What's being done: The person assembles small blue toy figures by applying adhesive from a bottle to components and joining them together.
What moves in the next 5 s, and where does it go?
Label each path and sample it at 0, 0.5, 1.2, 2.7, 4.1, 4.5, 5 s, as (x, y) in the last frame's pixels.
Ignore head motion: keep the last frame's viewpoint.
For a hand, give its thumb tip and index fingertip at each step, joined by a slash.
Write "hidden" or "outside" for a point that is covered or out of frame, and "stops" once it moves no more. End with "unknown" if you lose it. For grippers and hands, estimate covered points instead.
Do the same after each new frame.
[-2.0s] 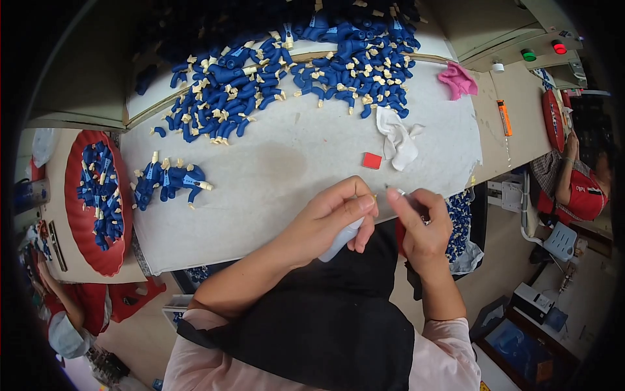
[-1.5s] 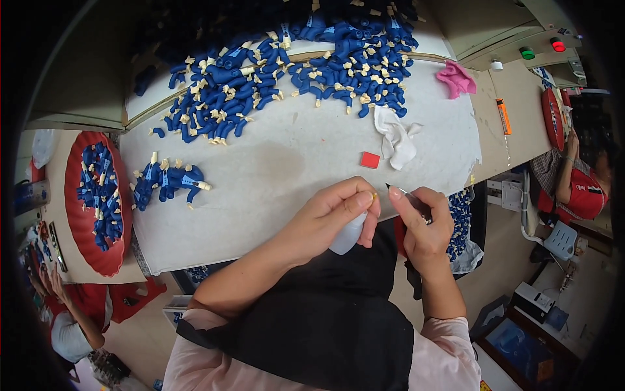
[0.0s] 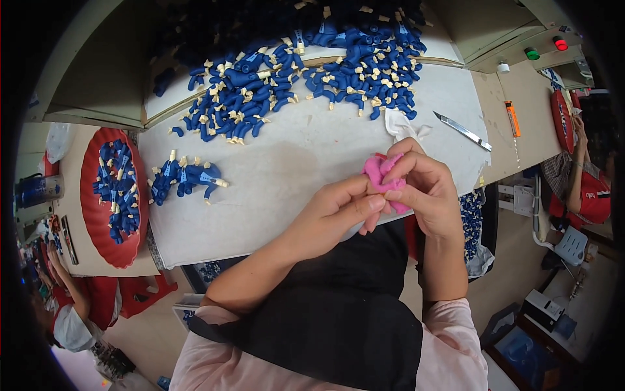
translucent glue bottle with yellow nozzle: (352, 231) (343, 215) (388, 166) (399, 244) (381, 249) (424, 208) (358, 175)
pink cloth: (384, 179) (468, 92) stops
blue toy figure torso: hidden hidden hidden (329, 200) (327, 198) (314, 169) (309, 141)
left hand: (380, 196)/(385, 209) (367, 179)/(374, 195) (322, 78)/(310, 54) (308, 198)/(332, 170) (311, 200)/(329, 174) (317, 187)/(316, 160) (363, 176)/(371, 157)
right hand: (390, 191)/(388, 183) (480, 114)/(493, 101) (384, 179)/(399, 151) (364, 273)/(427, 234) (342, 273)/(406, 245) (411, 216)/(440, 202) (484, 141)/(492, 127)

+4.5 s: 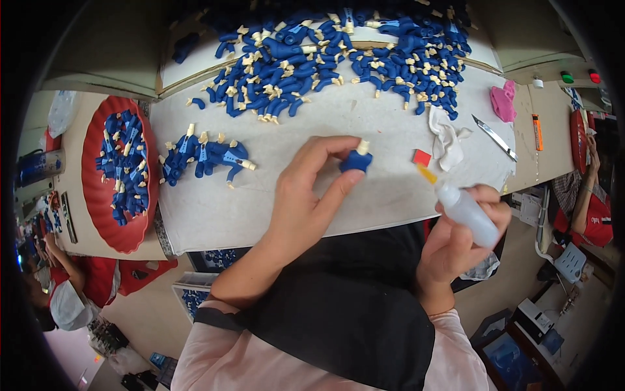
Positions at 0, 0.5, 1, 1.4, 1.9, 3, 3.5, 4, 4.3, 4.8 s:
translucent glue bottle with yellow nozzle: (467, 214) (403, 171) (414, 202) (397, 237) (388, 247) (392, 246) (409, 217) (401, 179) (396, 189) (383, 192)
blue toy figure torso: (356, 159) (351, 128) stops
orange lighter: (537, 134) (537, 134) (536, 163) (429, 223) (418, 223) (427, 222) (524, 122) (527, 131) stops
white cloth: (446, 139) (446, 139) (446, 139) (446, 139) (446, 139) (446, 139) (446, 139) (447, 132) (428, 154) (464, 157)
left hand: (360, 180)/(359, 150) (411, 174)/(414, 154) (422, 219)/(426, 191) (402, 250)/(410, 225) (396, 260)/(398, 237) (398, 260)/(401, 237) (419, 234)/(428, 203) (415, 193)/(420, 161) (410, 205)/(415, 173) (392, 211)/(398, 177)
right hand: (455, 221)/(481, 210) (513, 152)/(522, 140) (528, 169)/(532, 158) (437, 221)/(421, 216) (436, 225)/(412, 228) (446, 225)/(423, 223) (525, 127)/(532, 124) (448, 155)/(454, 141) (439, 166)/(441, 153) (474, 165)/(478, 158)

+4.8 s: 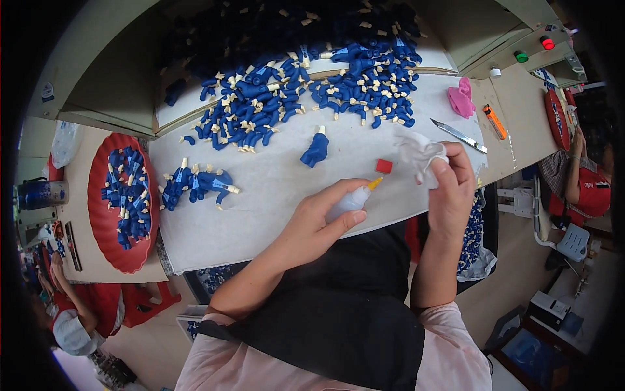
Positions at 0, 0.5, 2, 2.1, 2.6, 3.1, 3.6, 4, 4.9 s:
translucent glue bottle with yellow nozzle: (352, 201) (349, 204) (395, 179) (414, 187) (410, 229) (402, 238) (398, 238) (399, 237) (392, 239)
blue toy figure torso: (315, 150) (315, 150) (323, 174) (329, 182) (339, 198) (342, 201) (340, 199) (338, 198) (334, 190)
white cloth: (422, 157) (435, 151) stops
left hand: (362, 217)/(365, 187) (363, 214)/(370, 188) (312, 174)/(321, 143) (314, 181)/(327, 151) (323, 200)/(339, 172) (324, 202)/(340, 176) (324, 202)/(338, 175) (323, 202)/(335, 174) (323, 195)/(329, 167)
right hand: (432, 162)/(437, 156) (394, 183)/(389, 170) (402, 186)/(399, 154) (411, 196)/(416, 166) (380, 253)/(433, 218) (365, 259)/(421, 229) (368, 260)/(419, 228) (375, 257)/(423, 228) (364, 258)/(414, 230)

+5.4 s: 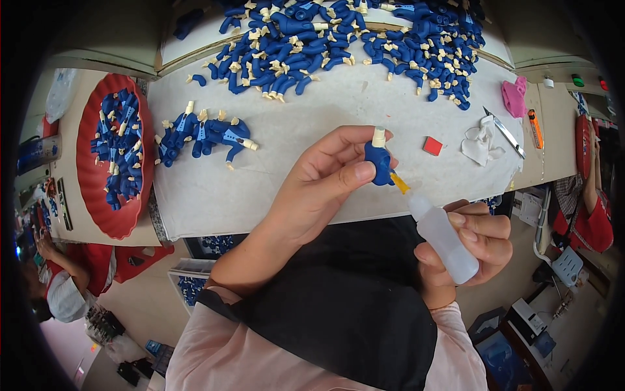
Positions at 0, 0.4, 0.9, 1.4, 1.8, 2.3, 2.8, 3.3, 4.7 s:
translucent glue bottle with yellow nozzle: (444, 239) (443, 239) (449, 238) (446, 236) (445, 237) (446, 237) (443, 231) (486, 133) (453, 214)
blue toy figure torso: (379, 161) (383, 167) (388, 176) (388, 176) (387, 173) (387, 172) (384, 169) (368, 163) (390, 179)
left hand: (368, 168)/(378, 131) (370, 168)/(388, 137) (373, 168)/(394, 145) (374, 169)/(394, 145) (373, 169)/(392, 144) (373, 167)/(392, 143) (374, 167)/(388, 142) (348, 156)/(372, 134) (383, 181)/(393, 158)
right hand: (397, 255)/(465, 236) (403, 256)/(464, 234) (410, 254)/(471, 230) (404, 257)/(466, 228) (395, 255)/(467, 233) (402, 254)/(467, 232) (410, 245)/(467, 226) (467, 139)/(485, 123) (407, 192)/(417, 183)

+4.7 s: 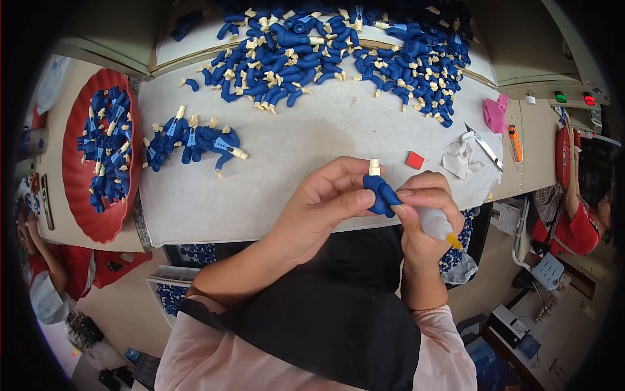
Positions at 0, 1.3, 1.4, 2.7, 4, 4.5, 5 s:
translucent glue bottle with yellow nozzle: (436, 224) (421, 245) (419, 246) (393, 262) (400, 256) (420, 225) (403, 259)
blue toy figure torso: (376, 192) (377, 196) (377, 196) (375, 207) (378, 206) (387, 197) (377, 204)
small blue toy arm with cream hand: (390, 195) (386, 199) (385, 199) (368, 211) (375, 216) (394, 202) (366, 211)
right hand: (391, 204)/(401, 195) (390, 208)/(396, 198) (390, 209)/(396, 198) (373, 232)/(387, 218) (372, 224)/(388, 218) (381, 214)/(401, 204) (377, 225)/(393, 217)

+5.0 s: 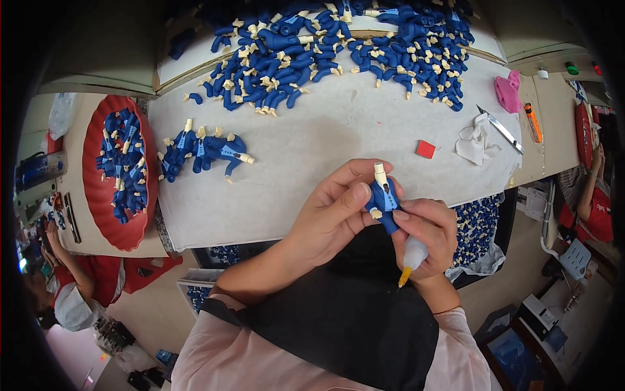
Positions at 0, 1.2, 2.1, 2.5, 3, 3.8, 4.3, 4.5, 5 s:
translucent glue bottle with yellow nozzle: (414, 254) (467, 254) (441, 255) (441, 251) (437, 250) (438, 244) (425, 117) (369, 77) (423, 145)
blue toy figure torso: (384, 198) (379, 201) (376, 201) (375, 201) (371, 194) (372, 188) (343, 189) (325, 189) (329, 184)
small blue toy arm with cream hand: (372, 206) hidden hidden hidden hidden (355, 178) hidden hidden hidden
left hand: (360, 186)/(386, 166) (367, 189)/(389, 154) (365, 191)/(389, 159) (368, 191)/(389, 159) (370, 192)/(377, 154) (371, 190)/(376, 158) (331, 185)/(342, 151) (314, 186)/(324, 150) (315, 183)/(321, 145)
right hand: (387, 219)/(399, 211) (438, 277)/(486, 242) (402, 271)/(458, 246) (400, 267)/(453, 243) (401, 258)/(453, 240) (399, 259)/(452, 236) (404, 129)/(417, 101) (357, 82)/(353, 57) (379, 143)/(380, 127)

